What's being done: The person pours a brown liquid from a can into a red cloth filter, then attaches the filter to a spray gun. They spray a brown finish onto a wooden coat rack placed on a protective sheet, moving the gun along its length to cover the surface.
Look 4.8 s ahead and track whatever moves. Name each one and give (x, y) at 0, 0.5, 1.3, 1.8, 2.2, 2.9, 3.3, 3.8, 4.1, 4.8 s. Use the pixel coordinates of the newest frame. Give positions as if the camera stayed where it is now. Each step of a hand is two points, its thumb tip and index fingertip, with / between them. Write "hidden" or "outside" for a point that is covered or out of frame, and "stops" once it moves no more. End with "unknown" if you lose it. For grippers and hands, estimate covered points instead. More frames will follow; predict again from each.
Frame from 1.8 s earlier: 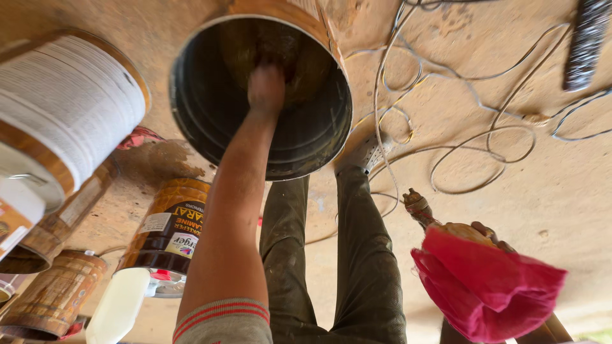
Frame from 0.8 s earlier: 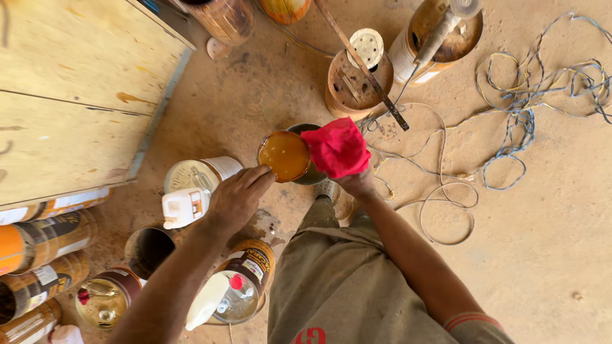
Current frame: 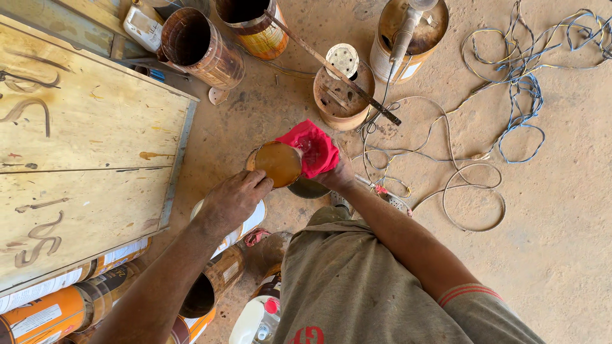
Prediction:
spray gun with red cloth filter: (313, 150) (315, 154) (319, 153) (322, 154) (322, 154) (324, 157) stops
thin air hose: (432, 194) (432, 197) (435, 201) (439, 204) (439, 203) (441, 205) (441, 206) (444, 209) stops
left hand: (257, 195)/(264, 183) (257, 194)/(263, 186) (258, 191)/(262, 183) (260, 188)/(262, 183) (262, 190)/(265, 183) (266, 194)/(268, 185) (267, 196)/(268, 189) (269, 202)/(271, 191) (272, 200)/(276, 188) (280, 201)/(285, 185)
right hand: (298, 169)/(298, 142) (299, 174)/(308, 142) (301, 173)/(312, 141) (305, 177)/(312, 141) (305, 176)/(317, 142) (315, 180)/(318, 142) (306, 181)/(319, 145) (311, 186)/(318, 148) (308, 184)/(319, 150) (310, 181)/(325, 146)

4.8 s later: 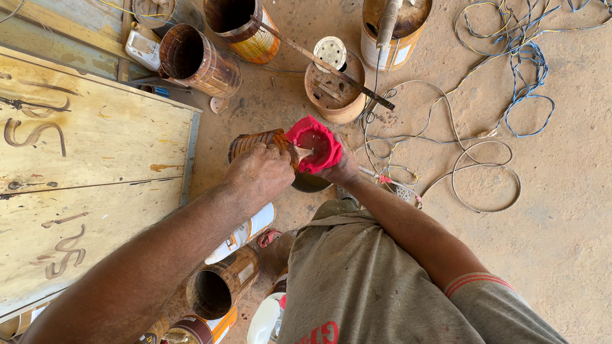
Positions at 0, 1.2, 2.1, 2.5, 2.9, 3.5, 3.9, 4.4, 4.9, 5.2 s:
small stained tin can: (260, 145) (262, 147) (278, 135) (298, 161) (316, 158) (322, 151) (298, 153) (281, 154) (286, 157) (285, 157)
spray gun with red cloth filter: (317, 145) (322, 145) (328, 147) (358, 161) (391, 161) (393, 166) (379, 159) (333, 147) (325, 149) (325, 150)
thin air hose: (439, 180) (442, 181) (439, 176) (415, 151) (376, 135) (379, 137) (399, 138) (419, 169) (426, 168) (426, 167)
left hand: (267, 184)/(271, 169) (286, 183)/(292, 168) (302, 142)/(308, 152) (297, 170)/(301, 168) (328, 164)/(329, 167) (329, 163)/(329, 163) (306, 179)/(306, 170) (279, 189)/(286, 176) stops
right hand: (302, 168)/(313, 132) (306, 170)/(317, 135) (318, 168)/(328, 138) (347, 172)/(356, 150) (375, 168)/(384, 151) (380, 169)/(388, 153) (363, 168)/(369, 150) (324, 168)/(326, 145) (312, 168)/(312, 144) (312, 169)/(314, 142)

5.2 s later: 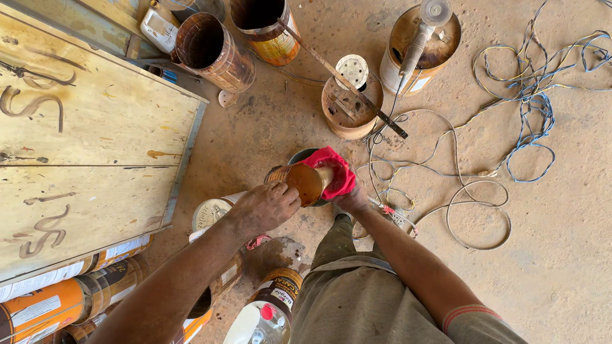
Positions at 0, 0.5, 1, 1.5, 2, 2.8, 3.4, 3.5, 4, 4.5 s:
small stained tin can: (297, 183) (294, 185) (290, 190) (289, 189) (294, 178) (311, 176) (294, 212) (294, 212) hidden hidden
spray gun with red cloth filter: (334, 174) (333, 176) (332, 177) (331, 178) (349, 189) (424, 204) (358, 179) (348, 185) (304, 247) (272, 283)
thin air hose: (433, 209) (430, 210) (426, 211) (423, 210) (412, 198) (367, 193) (385, 253) (389, 254) (361, 315) outside
left hand: (283, 209)/(289, 201) (282, 211)/(289, 202) (282, 215)/(288, 206) (281, 214)/(287, 207) (292, 196)/(299, 188) (331, 182)/(333, 185) (318, 322)/(312, 322) (319, 334)/(316, 337) outside outside
right hand: (317, 190)/(323, 164) (318, 193)/(326, 172) (319, 194)/(325, 171) (318, 198)/(326, 172) (341, 204)/(353, 180) (396, 219)/(411, 193) (351, 201)/(358, 165) (343, 206)/(342, 177) (303, 264)/(296, 234) (273, 295)/(261, 274)

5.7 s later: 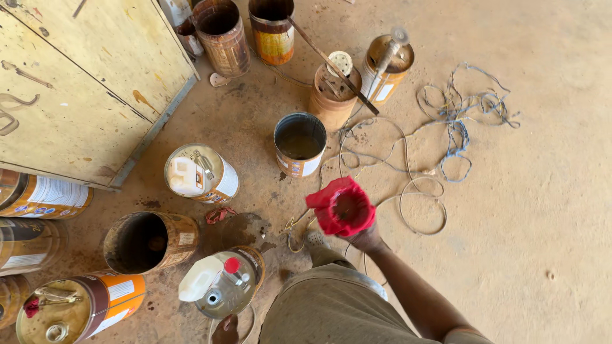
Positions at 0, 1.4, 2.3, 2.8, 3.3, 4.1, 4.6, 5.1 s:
spray gun with red cloth filter: (342, 207) outside (583, 149) (598, 74) (598, 18) outside outside outside
thin air hose: (387, 200) (512, 249) (524, 171) (565, 93) (556, 60) outside outside hidden
left hand: (239, 298)/(233, 298) (326, 203)/(317, 201) (408, 108)/(400, 108) (436, 67)/(425, 69) (425, 20)/(417, 21) outside outside outside
right hand: (330, 229)/(340, 195) (595, 242)/outside (551, 147)/(587, 149) (572, 78)/(601, 71) (574, 22)/(592, 19) outside outside outside

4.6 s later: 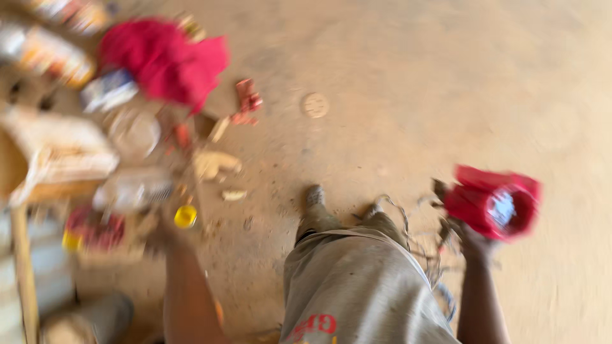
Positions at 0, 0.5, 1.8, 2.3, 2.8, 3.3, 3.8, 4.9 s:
spray gun with red cloth filter: (490, 204) (460, 207) outside outside outside outside outside outside
round white spray cup lid: (278, 222) (464, 223) outside outside outside outside hidden outside
thin air hose: (435, 268) hidden outside outside outside outside outside outside
left hand: (160, 204)/(115, 236) (456, 260)/(473, 196) outside outside outside outside outside outside
right hand: (448, 220)/(483, 203) (426, 214)/(463, 197) outside outside outside outside outside outside

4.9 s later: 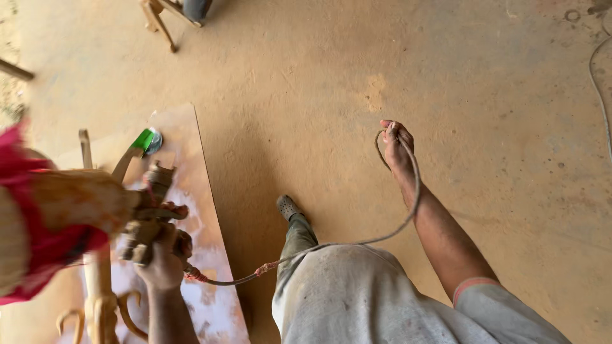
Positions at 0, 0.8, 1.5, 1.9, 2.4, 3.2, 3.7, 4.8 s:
spray gun with red cloth filter: (86, 210) (196, 32) (217, 2) (146, 32) (105, 56) (80, 45) (87, 31) (56, 46)
round white spray cup lid: (10, 241) (210, 7) outside (155, 11) (106, 41) (53, 20) (75, 15) (42, 18)
thin air hose: (406, 220) (282, 119) (143, 100) (63, 69) (20, 53) (91, 61) (120, 66) (72, 71)
stack of green sandpaper pieces: (147, 141) (147, 141) (147, 141) (147, 141) (147, 141) (147, 141) (163, 152) (28, 218)
left hand: (170, 229)/(165, 211) (205, 42)/(212, 42) (191, 8)/(191, 9) (129, 14)/(129, 12) (89, 25)/(96, 33) (67, 26)/(83, 33) (105, 38)/(117, 40) (60, 44)/(67, 46)
right hand: (394, 136)/(385, 136) (323, 122)/(321, 132) (177, 94)/(186, 94) (104, 73)/(111, 70) (56, 81)/(69, 80) (120, 123)/(127, 139) (156, 142)/(174, 158) (55, 131)/(56, 143)

